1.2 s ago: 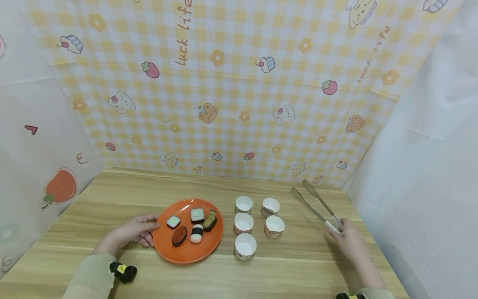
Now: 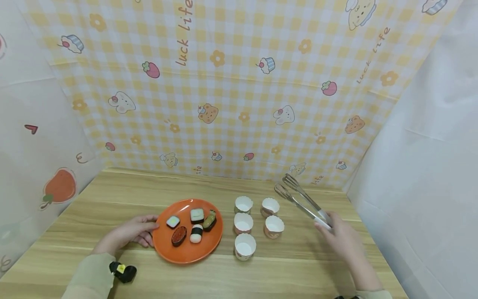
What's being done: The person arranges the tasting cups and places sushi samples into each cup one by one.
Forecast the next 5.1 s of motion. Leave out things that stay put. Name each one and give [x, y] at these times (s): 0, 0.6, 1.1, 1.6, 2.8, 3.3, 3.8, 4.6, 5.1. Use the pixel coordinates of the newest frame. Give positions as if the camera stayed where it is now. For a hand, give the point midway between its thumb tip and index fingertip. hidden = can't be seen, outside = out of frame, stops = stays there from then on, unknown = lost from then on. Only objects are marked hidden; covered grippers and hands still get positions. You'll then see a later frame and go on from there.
metal tongs with white grips: [311, 209] [298, 214] [288, 217] [280, 220] [268, 227] [263, 228] [258, 228] [252, 226] [252, 227]
right hand: [319, 219] [304, 221] [293, 225] [286, 229] [271, 234] [264, 236] [256, 230] [253, 232] [252, 233]

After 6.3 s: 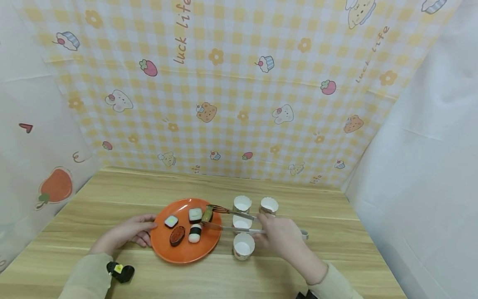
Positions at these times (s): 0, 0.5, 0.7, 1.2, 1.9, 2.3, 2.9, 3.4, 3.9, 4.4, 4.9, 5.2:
metal tongs with white grips: [254, 224] [259, 221] [262, 221] [271, 218] [281, 216] [285, 216] [285, 216] stops
sushi with olive-brown topping: [208, 215] [212, 210] [215, 208] [226, 201] [237, 199] [241, 198] [242, 199] [242, 201] stops
right hand: [253, 228] [258, 227] [261, 225] [273, 224] [282, 223] stops

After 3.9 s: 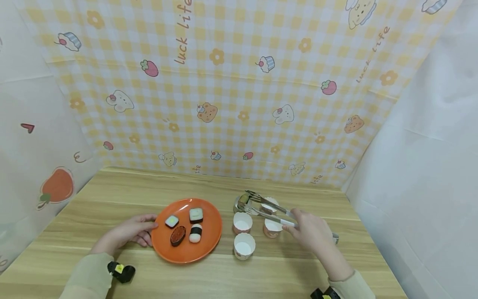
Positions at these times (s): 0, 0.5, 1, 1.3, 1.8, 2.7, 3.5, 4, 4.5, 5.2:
metal tongs with white grips: [285, 217] [285, 216] [285, 216] [282, 216] [276, 219] [264, 226] [256, 234] [254, 234] [251, 234] [246, 233]
right hand: [285, 222] [285, 221] [284, 221] [282, 221] [277, 224] [265, 231] [257, 239] [254, 239] [252, 238] [247, 238]

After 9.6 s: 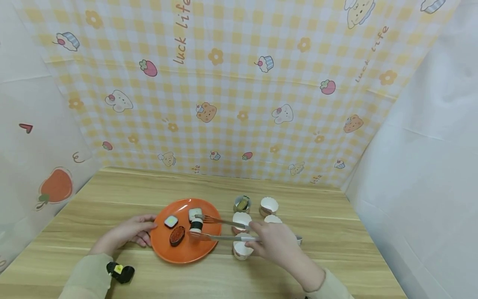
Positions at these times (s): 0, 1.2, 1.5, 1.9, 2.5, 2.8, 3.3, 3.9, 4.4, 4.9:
metal tongs with white grips: [245, 233] [264, 228] [270, 227] [277, 227] [287, 226] [291, 226] [298, 225] [304, 226] [309, 226] [311, 225]
white sushi with black seaweed band: [196, 226] [215, 213] [221, 211] [229, 208] [240, 204] [244, 203] [253, 200] [262, 198] [268, 198] [273, 198]
right hand: [245, 240] [263, 236] [269, 234] [275, 232] [284, 231] [289, 231] [296, 231] [304, 232] [309, 232] [312, 231]

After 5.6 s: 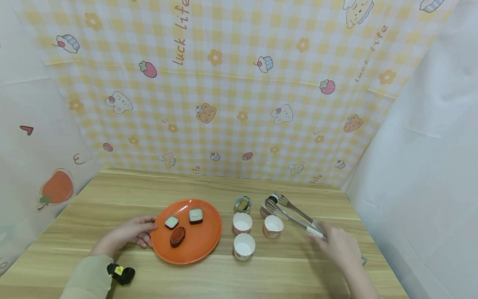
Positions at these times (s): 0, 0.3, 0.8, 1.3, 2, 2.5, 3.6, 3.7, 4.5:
metal tongs with white grips: [311, 225] [310, 225] [310, 224] [310, 224] [306, 222] [303, 222] [290, 223] [289, 223] [275, 224]
white sushi with black seaweed band: [273, 200] [272, 200] [269, 210] stops
right hand: [311, 231] [311, 232] [310, 231] [310, 231] [307, 228] [302, 228] [290, 230] [288, 230] [276, 229]

